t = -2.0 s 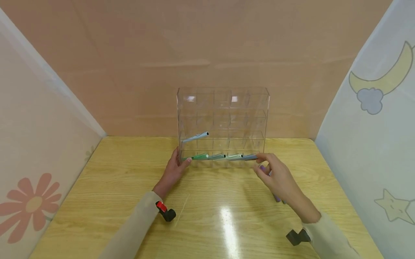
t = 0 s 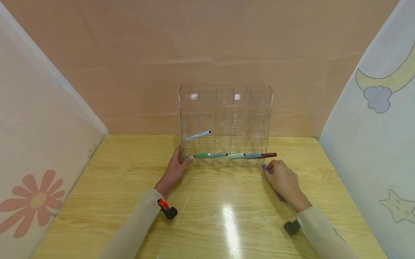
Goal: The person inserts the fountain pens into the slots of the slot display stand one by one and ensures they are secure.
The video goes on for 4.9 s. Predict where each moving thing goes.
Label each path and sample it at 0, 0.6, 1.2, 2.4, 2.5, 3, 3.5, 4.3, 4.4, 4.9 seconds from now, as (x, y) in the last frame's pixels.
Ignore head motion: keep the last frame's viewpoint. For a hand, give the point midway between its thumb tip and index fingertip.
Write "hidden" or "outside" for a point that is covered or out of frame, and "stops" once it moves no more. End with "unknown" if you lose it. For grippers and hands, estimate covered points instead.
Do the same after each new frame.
right hand: (271, 172) (272, 170) (272, 170) (273, 174) (273, 174) (275, 173) (280, 172) (278, 174) (278, 174) (275, 172)

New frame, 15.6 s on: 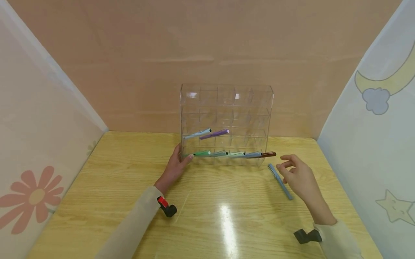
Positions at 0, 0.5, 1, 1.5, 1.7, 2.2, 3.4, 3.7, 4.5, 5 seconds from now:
gray-blue fountain pen: (280, 181) (280, 181) (280, 181) (280, 181) (280, 181) (280, 181) (280, 177) (280, 176) (277, 176) (277, 172)
right hand: (283, 163) (280, 165) (279, 167) (277, 169) (276, 170) (276, 172) (280, 164) (282, 165) stops

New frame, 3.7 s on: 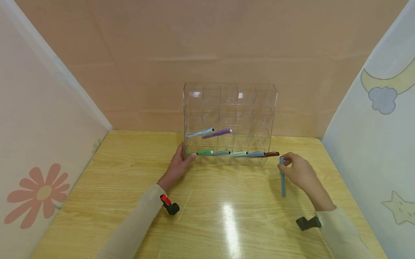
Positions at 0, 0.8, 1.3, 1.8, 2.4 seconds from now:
gray-blue fountain pen: (283, 176) (279, 176) (279, 172) (279, 171) (274, 164)

